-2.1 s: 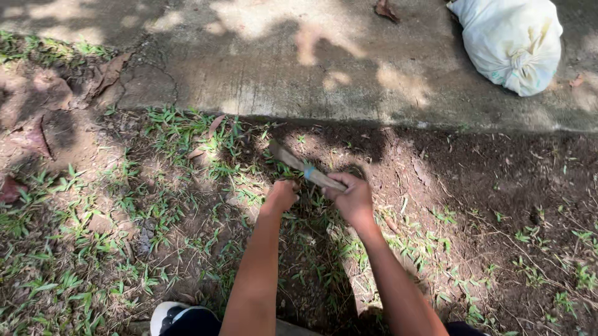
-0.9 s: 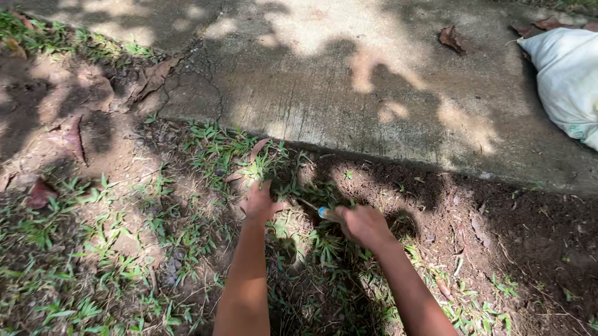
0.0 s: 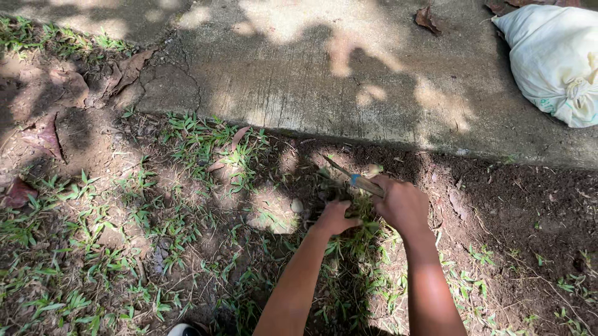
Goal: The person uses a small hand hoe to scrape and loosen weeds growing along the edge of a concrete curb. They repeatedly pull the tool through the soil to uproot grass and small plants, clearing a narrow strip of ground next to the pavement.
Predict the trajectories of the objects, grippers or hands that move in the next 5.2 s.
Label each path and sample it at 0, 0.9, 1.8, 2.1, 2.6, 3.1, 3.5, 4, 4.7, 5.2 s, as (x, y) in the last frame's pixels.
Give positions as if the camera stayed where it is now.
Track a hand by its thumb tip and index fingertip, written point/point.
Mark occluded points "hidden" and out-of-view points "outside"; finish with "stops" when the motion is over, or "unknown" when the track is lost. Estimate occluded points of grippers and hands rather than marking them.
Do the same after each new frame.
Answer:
small hand hoe with wooden handle and blue band: (355, 180) (289, 201) (288, 198) (292, 215) (275, 215) (281, 204) (274, 196) (289, 192) (258, 158) (187, 169)
left hand: (352, 214)/(348, 204) (224, 181)/(219, 167) (248, 199)/(249, 188) (250, 200)/(248, 189) (247, 202)/(247, 195) (253, 192)/(249, 172) (246, 185)/(244, 186) (239, 194)/(240, 201) (250, 204)/(249, 191) (214, 206)/(215, 200)
right hand: (379, 193)/(373, 185) (306, 207)/(307, 199) (301, 210)/(304, 198) (305, 224)/(308, 218) (288, 229)/(291, 217) (292, 220)/(297, 213) (286, 212)/(285, 203) (304, 205)/(305, 195) (276, 171)/(279, 162) (212, 171)/(218, 159)

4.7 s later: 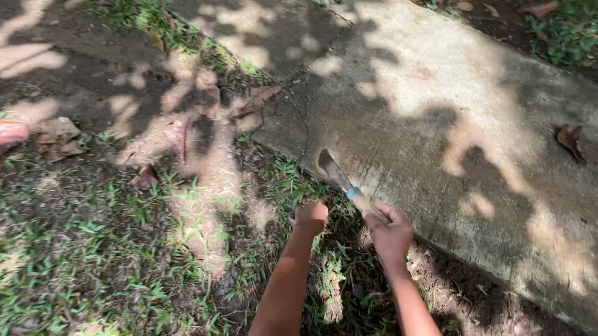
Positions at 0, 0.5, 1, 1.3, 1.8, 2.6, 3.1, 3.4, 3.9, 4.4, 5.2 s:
small hand hoe with wooden handle and blue band: (353, 193) (293, 182) (211, 88) (179, 43) (151, 15) outside (142, 21) (146, 20) (141, 10) (105, 4) (122, 2)
left hand: (318, 222)/(322, 208) (288, 209)/(290, 203) (224, 136)/(224, 127) (182, 106)/(186, 103) (146, 65)/(155, 75) (120, 55)/(122, 56) (133, 42)/(138, 36) (150, 51)/(155, 42) (144, 30)/(149, 29) (158, 2)/(161, 1) (165, 24)/(168, 23)
right hand: (366, 214)/(372, 205) (315, 196)/(322, 185) (235, 96)/(243, 92) (201, 55)/(211, 53) (164, 24)/(175, 21) outside/(122, 0) (142, 28)/(150, 32) (150, 23)/(159, 22) (140, 18)/(150, 18) (109, 13)/(115, 7) (122, 16)/(132, 10)

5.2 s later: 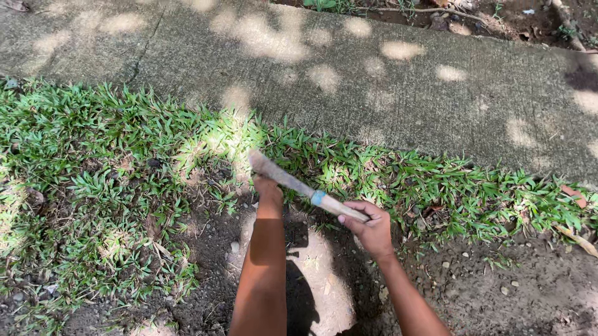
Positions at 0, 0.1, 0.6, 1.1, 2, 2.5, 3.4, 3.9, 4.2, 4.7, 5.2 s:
small hand hoe with wooden handle and blue band: (318, 198) (311, 205) (362, 192) (332, 198) (341, 189) (339, 195) (346, 223) (371, 187) (365, 189) (351, 187) (353, 188)
left hand: (269, 165)/(268, 162) (269, 163)/(268, 160) (276, 161)/(274, 157) (308, 162)/(308, 146) (286, 182)/(281, 184) (303, 169)/(304, 156) (318, 169)/(320, 165) (271, 148)/(269, 155) (293, 155)/(295, 156) (314, 163)/(317, 151) (301, 166)/(299, 161)
right hand: (341, 218)/(344, 204) (336, 222)/(339, 208) (386, 199)/(387, 193) (346, 218)/(353, 210) (359, 205)/(360, 193) (359, 213)/(358, 204) (378, 240)/(371, 224) (394, 201)/(398, 189) (387, 201)/(386, 196) (365, 200)/(370, 191) (373, 205)/(375, 190)

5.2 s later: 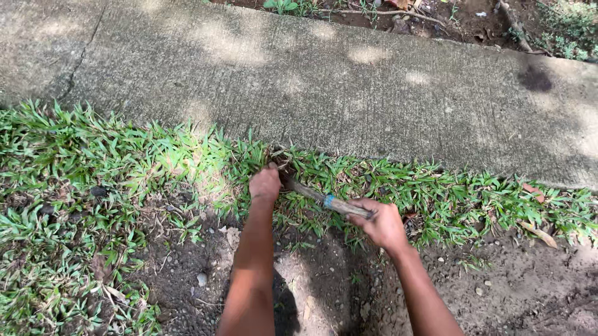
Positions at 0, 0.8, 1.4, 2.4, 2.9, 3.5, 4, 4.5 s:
small hand hoe with wooden handle and blue band: (329, 202) (347, 208) (332, 205) (354, 208) (334, 207) (334, 215) (318, 206) (329, 202)
left hand: (272, 175)/(270, 171) (265, 188)/(265, 171) (280, 175)/(285, 162) (280, 189)/(282, 185) (299, 173)/(299, 154) (294, 176)/(292, 174) (243, 194)/(235, 194) (269, 183)/(272, 163)
right hand: (350, 218)/(351, 203) (367, 214)/(364, 207) (355, 214)/(350, 206) (379, 219)/(373, 209) (352, 220)/(351, 212) (349, 232)/(351, 222) (341, 220)/(333, 210) (345, 216)/(344, 209)

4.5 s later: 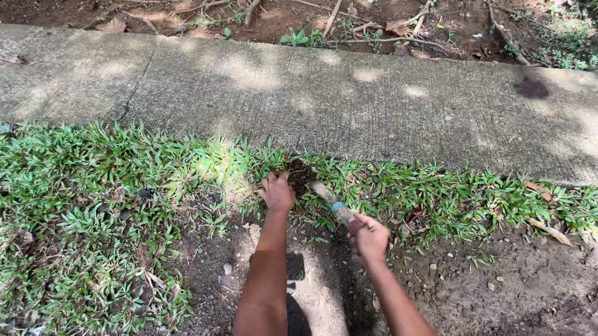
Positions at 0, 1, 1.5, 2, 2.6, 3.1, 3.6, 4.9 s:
small hand hoe with wooden handle and blue band: (337, 207) (344, 209) (335, 212) (335, 212) (342, 196) (340, 194) (349, 194) (343, 198)
left hand: (286, 193)/(289, 175) (299, 189)/(306, 168) (300, 186)/(296, 183) (287, 185)/(285, 194) (294, 176)/(294, 156) (303, 170)/(313, 157) (308, 173)/(306, 177) (284, 200)/(285, 199)
right hand: (352, 219)/(351, 214) (361, 220)/(360, 211) (350, 229)/(352, 218) (346, 229)/(344, 217) (360, 206)/(359, 201) (356, 217)/(360, 204) (364, 205)/(366, 200) (360, 213)/(356, 201)

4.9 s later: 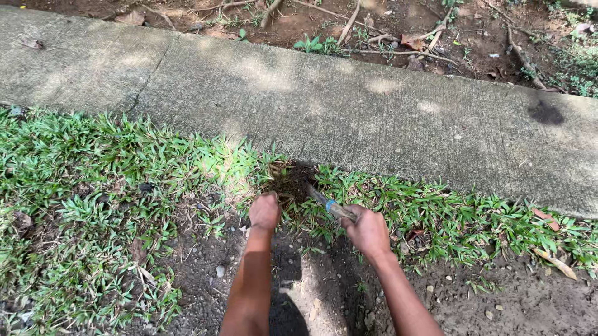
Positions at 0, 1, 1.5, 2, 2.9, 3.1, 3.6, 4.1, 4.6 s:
small hand hoe with wooden handle and blue band: (330, 205) (339, 215) (292, 198) (287, 195) (325, 205) (317, 205) (323, 205) (316, 208) (337, 202)
left hand: (272, 203)/(273, 201) (303, 192)/(301, 187) (275, 178)/(275, 183) (278, 202)/(269, 205) (288, 185)/(288, 170) (288, 186)/(288, 167) (289, 181)/(287, 173) (293, 179)/(290, 174) (280, 173)/(278, 182)
right hand: (345, 221)/(343, 209) (358, 226)/(356, 221) (305, 213)/(304, 203) (296, 212)/(300, 206) (340, 218)/(342, 212) (331, 215)/(333, 209) (341, 215)/(339, 210) (325, 224)/(330, 213) (355, 215)/(356, 206)

